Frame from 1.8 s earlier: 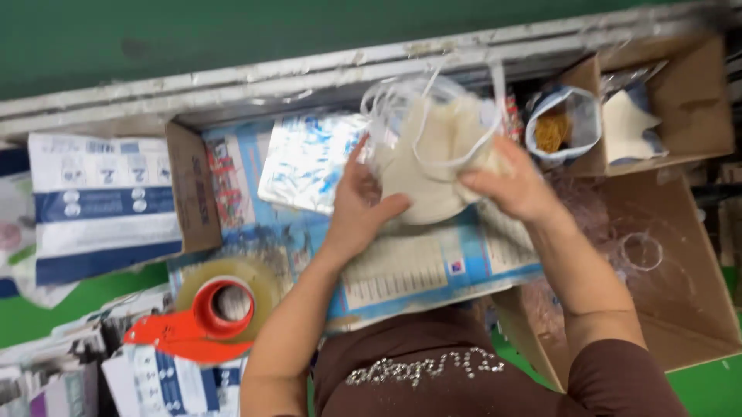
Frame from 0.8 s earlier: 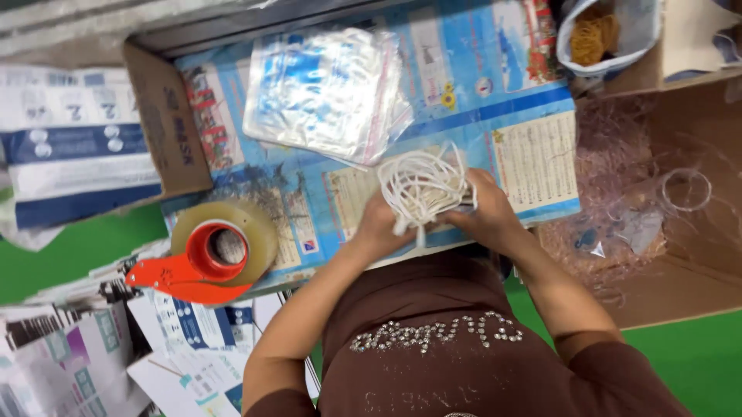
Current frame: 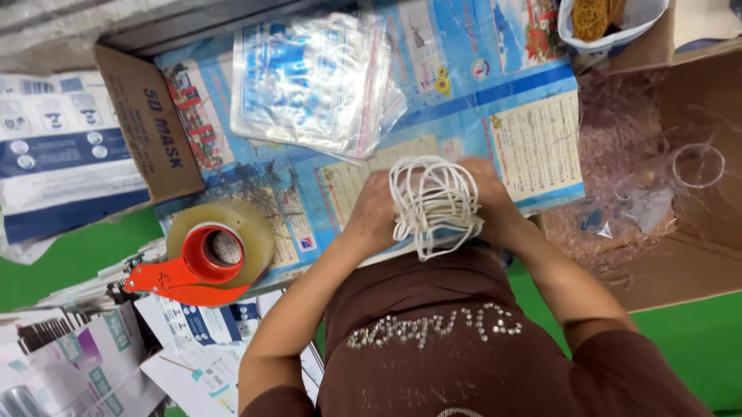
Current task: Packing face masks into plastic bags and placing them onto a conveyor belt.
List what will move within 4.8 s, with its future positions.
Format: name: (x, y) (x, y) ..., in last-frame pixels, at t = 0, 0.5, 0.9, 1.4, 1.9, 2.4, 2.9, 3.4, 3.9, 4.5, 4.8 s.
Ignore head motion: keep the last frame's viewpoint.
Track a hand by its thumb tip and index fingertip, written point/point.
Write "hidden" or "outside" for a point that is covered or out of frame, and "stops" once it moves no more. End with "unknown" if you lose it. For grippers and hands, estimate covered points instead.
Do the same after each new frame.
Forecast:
stack of cream face masks: (435, 206) (438, 228) (425, 250) (391, 75) (388, 127) (369, 212) (386, 252) (377, 231) (388, 256) (403, 303) (441, 265)
clear plastic bag: (307, 83) (307, 83) (307, 83) (302, 88) (308, 90) (389, 182) (420, 214) (411, 195) (411, 219) (422, 250) (439, 229)
left hand: (424, 219)/(424, 183) (437, 237)/(441, 204) (427, 243)/(437, 215) (340, 93)/(331, 78) (332, 116)/(327, 112) (374, 187)/(358, 156) (423, 250)/(419, 201) (405, 202)/(384, 195) (408, 228)/(388, 217) (420, 235)/(404, 161) (419, 214)/(432, 181)
right hand: (440, 217)/(439, 180) (440, 215)/(440, 187) (437, 224)/(424, 176) (403, 105)/(404, 72) (418, 130)/(412, 106) (418, 190)/(421, 161) (421, 224)/(416, 190) (449, 194)/(473, 134) (486, 169)/(501, 161) (432, 166)/(432, 152) outside

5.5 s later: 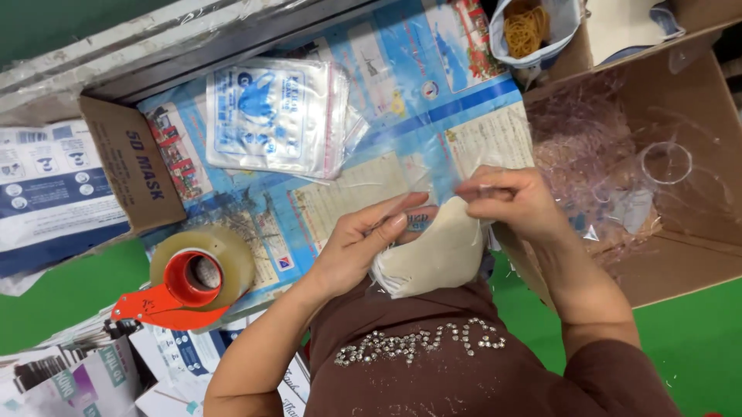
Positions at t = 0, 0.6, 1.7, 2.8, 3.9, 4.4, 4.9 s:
stack of cream face masks: (435, 253) (397, 261) outside outside hidden hidden hidden
clear plastic bag: (431, 237) (394, 258) outside outside hidden hidden hidden
stack of cream face masks: hidden hidden outside (372, 31) (371, 213) (394, 231) (355, 85)
clear plastic bag: (275, 118) (275, 118) (275, 118) (275, 118) (275, 118) (275, 118) (255, 101)
left hand: (401, 220)/(425, 195) (346, 253)/(364, 253) (427, 191)/(432, 180) (351, 173)/(324, 114) (376, 230)/(373, 196) (391, 245)/(393, 228) (298, 109)/(283, 90)
right hand: (479, 215)/(463, 190) (465, 214)/(460, 223) (416, 133)/(416, 103) (424, 63)/(411, 12) (385, 215)/(382, 169) (395, 206)/(386, 170) (352, 119)/(351, 92)

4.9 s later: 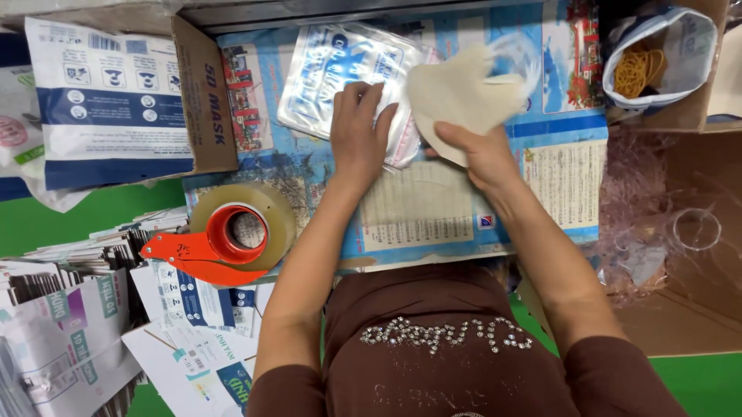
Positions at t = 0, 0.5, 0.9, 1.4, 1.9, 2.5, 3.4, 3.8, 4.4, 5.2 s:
stack of cream face masks: (466, 98) (457, 131) (475, 181) (465, 229) (448, 219) (454, 228) (472, 237) (527, 249) (505, 287) (455, 205)
clear plastic bag: (351, 87) (354, 81) (427, 186) (460, 228) (455, 219) (461, 207) (459, 222) (481, 235) (468, 283) (453, 171)
left hand: (392, 105)/(385, 83) (390, 132)/(388, 119) (414, 199)/(386, 148) (467, 264)/(467, 224) (456, 231)/(450, 192) (440, 237)/(444, 217) (435, 213)/(448, 188) (458, 207)/(478, 192) (421, 246)/(436, 248) (398, 180)/(396, 174)
right hand: (442, 128)/(443, 100) (447, 153)/(445, 129) (454, 201)/(463, 169) (454, 255)/(447, 221) (475, 217)/(470, 207) (532, 183)/(552, 165) outside (628, 225)/(644, 215) (512, 246)/(508, 240) (603, 178)/(611, 178)

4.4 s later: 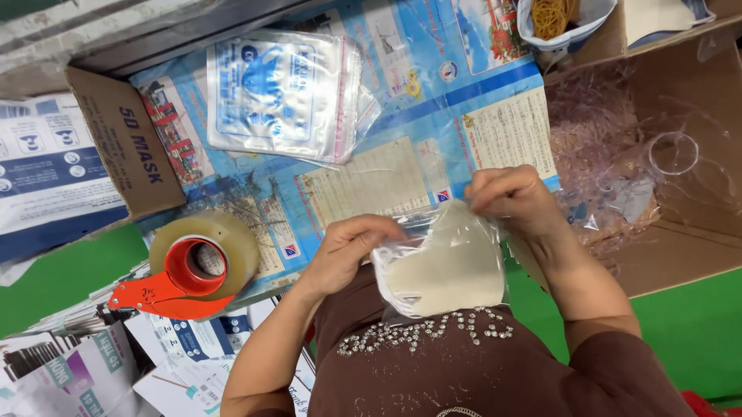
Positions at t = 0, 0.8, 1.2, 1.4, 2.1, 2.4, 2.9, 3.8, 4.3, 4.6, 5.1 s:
stack of cream face masks: (443, 266) (349, 200) (162, 101) (97, 68) outside outside hidden hidden hidden hidden hidden
clear plastic bag: (441, 261) (403, 149) outside outside outside outside outside hidden hidden hidden hidden
stack of cream face masks: hidden hidden hidden hidden hidden hidden hidden hidden (346, 186) (345, 191) (438, 190)
left hand: (381, 234)/(398, 233) (336, 175)/(333, 168) (410, 140)/(415, 118) (437, 163)/(443, 151) (442, 174)/(448, 167) (450, 177)/(457, 169) (447, 177)/(454, 169) (380, 159)/(326, 92) (389, 204)/(343, 139) (345, 249)/(343, 148) (360, 213)/(359, 158)
right hand: (476, 214)/(470, 209) (556, 125)/(563, 124) (460, 128)/(462, 112) (453, 83)/(457, 56) outside outside outside (469, 13)/outside (405, 185)/(405, 133) (421, 202)/(418, 167) (425, 214)/(414, 172)

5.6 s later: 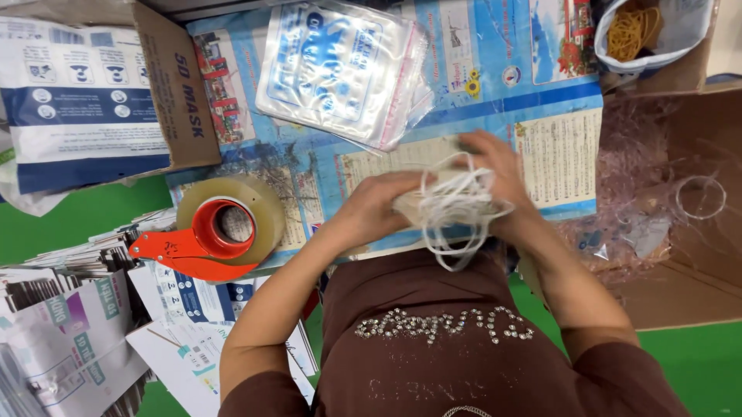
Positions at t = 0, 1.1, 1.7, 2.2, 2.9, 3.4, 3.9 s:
stack of cream face masks: (452, 203) (426, 69) (428, 120) (462, 220) (434, 217) (450, 287) (458, 236)
clear plastic bag: (336, 72) (322, 65) (323, 82) (448, 208) (443, 177) (452, 234) (444, 208)
left hand: (424, 223)/(438, 188) (371, 87)/(358, 64) (404, 159)/(404, 149) (441, 230)/(435, 201) (434, 187)/(428, 178) (447, 208)/(440, 143) (420, 191)/(433, 154)
right hand: (444, 213)/(452, 170) (424, 100)/(424, 72) (442, 134)/(429, 114) (428, 222)/(425, 189) (479, 180)/(505, 161) (452, 158)/(452, 133) unknown

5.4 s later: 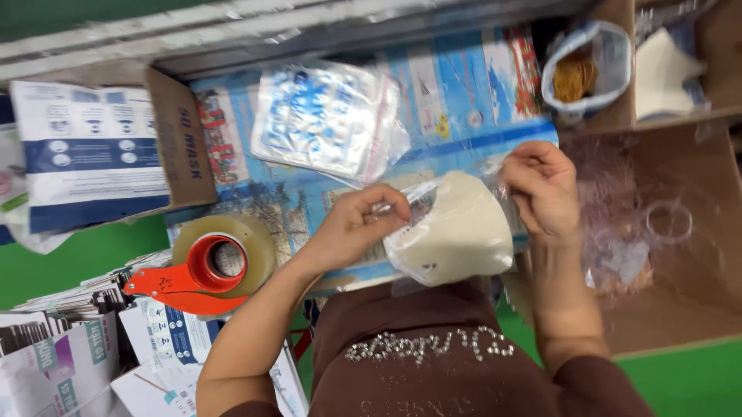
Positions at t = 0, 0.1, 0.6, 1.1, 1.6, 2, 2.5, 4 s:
stack of cream face masks: (454, 232) (428, 176) outside outside outside outside outside hidden
clear plastic bag: (450, 228) (423, 175) outside outside outside outside outside hidden
stack of cream face masks: hidden hidden outside outside outside outside outside (421, 204)
left hand: (393, 219)/(397, 213) (365, 168)/(365, 159) (450, 178)/(456, 170) (471, 209)/(477, 201) (473, 213)/(482, 204) (473, 212)/(481, 203) (473, 211)/(479, 204) (420, 249)/(405, 175)
right hand: (507, 175)/(513, 159) (522, 150)/(529, 133) (471, 151)/(473, 142) (483, 157)/(483, 151) (485, 160)/(488, 153) (484, 162)/(487, 154) outside (435, 221)/(437, 189)

